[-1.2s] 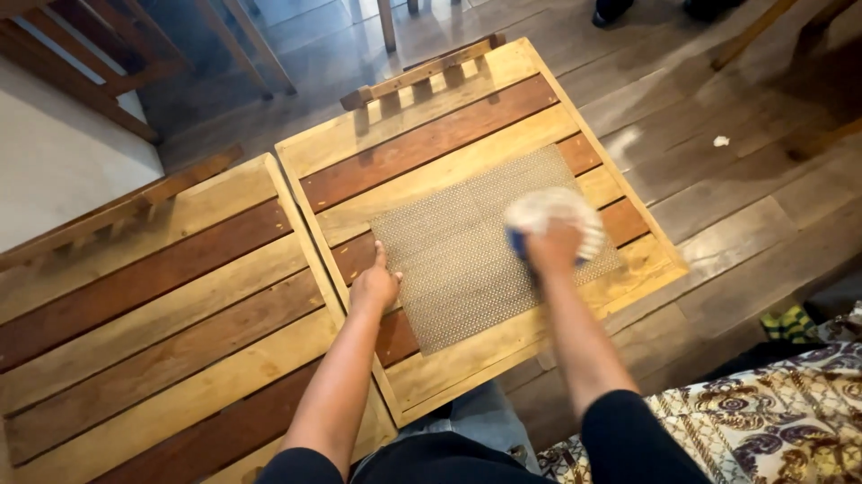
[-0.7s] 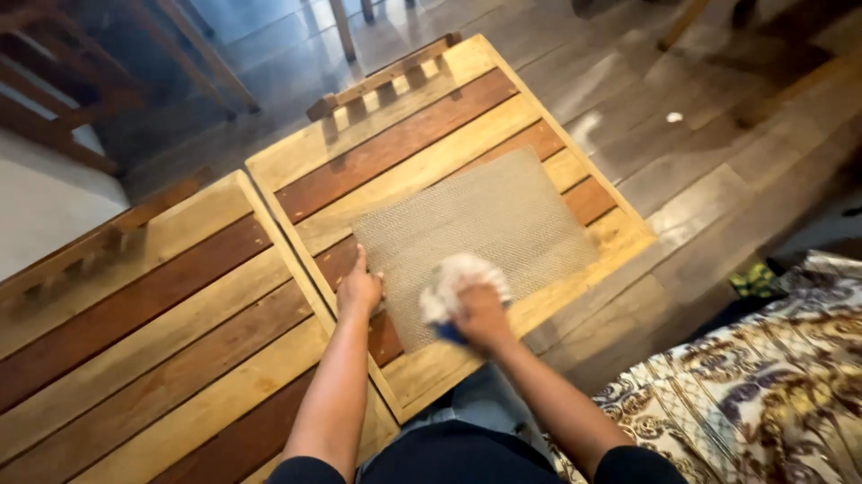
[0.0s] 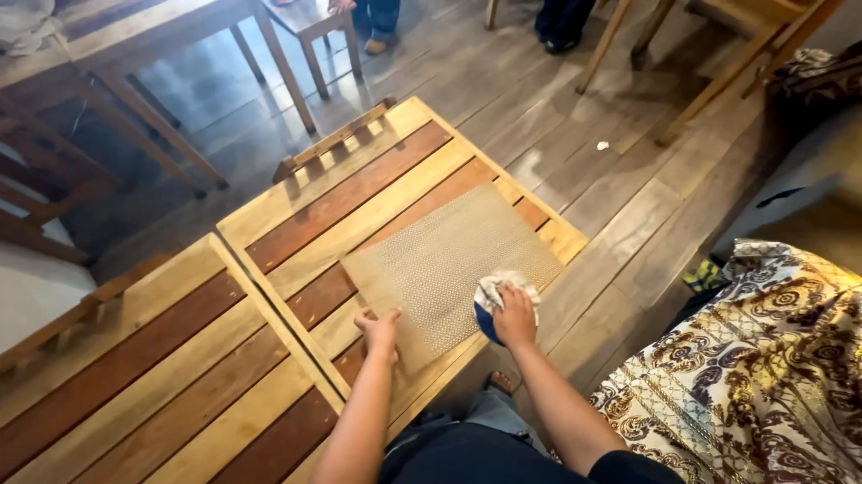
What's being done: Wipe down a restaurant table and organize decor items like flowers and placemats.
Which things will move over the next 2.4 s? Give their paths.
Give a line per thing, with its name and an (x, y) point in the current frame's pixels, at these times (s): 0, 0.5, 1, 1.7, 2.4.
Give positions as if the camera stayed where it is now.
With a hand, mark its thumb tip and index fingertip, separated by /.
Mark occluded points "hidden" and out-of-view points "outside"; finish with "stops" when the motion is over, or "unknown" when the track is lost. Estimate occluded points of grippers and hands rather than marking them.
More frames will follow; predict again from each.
beige woven placemat: (451, 276) (433, 255) (414, 186) (444, 238) (444, 238)
white and blue cleaning cloth: (504, 305) (450, 325) (445, 277) (549, 273) (456, 248)
left hand: (398, 312)/(369, 308) (397, 276)/(357, 252) (419, 274)/(408, 244) (406, 327)/(397, 306) (403, 319)/(398, 302)
right hand: (494, 305)/(500, 287) (434, 310)/(438, 288) (455, 257)/(440, 249) (557, 259)/(567, 249) (431, 293)/(437, 263)

